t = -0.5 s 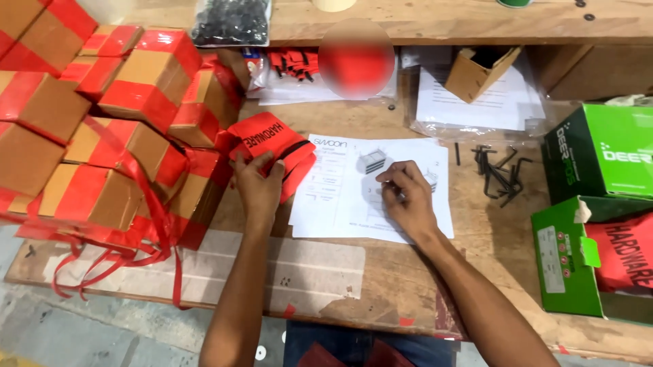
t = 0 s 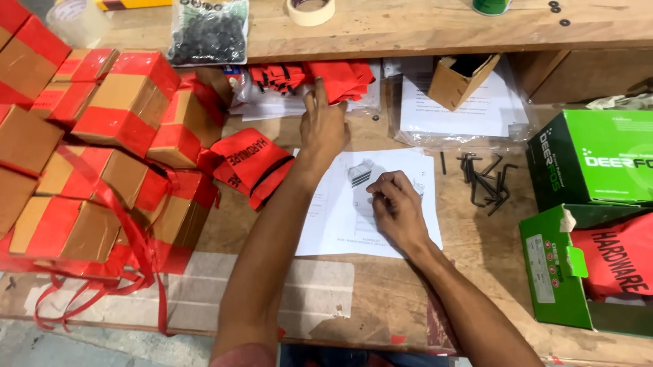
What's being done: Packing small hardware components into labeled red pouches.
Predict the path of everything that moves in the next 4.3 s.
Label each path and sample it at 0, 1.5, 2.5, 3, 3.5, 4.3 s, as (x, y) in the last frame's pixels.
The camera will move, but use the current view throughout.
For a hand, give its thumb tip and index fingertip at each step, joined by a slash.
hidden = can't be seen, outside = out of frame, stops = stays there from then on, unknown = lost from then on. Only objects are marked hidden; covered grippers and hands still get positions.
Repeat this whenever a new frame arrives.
red HARDWARE pouch: (335, 80) (351, 175) (353, 180) (356, 179) (355, 180) (348, 180)
black hex key: hidden hidden hidden (494, 163) (404, 191) hidden
left hand: (346, 125)/(348, 105) (375, 195)/(371, 179) (377, 201)/(375, 186) (379, 201)/(376, 188) (379, 202)/(380, 187) (380, 202)/(382, 186)
right hand: (379, 198)/(371, 191) (392, 192)/(389, 180) (501, 167)/(505, 164) (492, 175)/(496, 169) (416, 196)/(413, 193) (389, 198)/(388, 176)

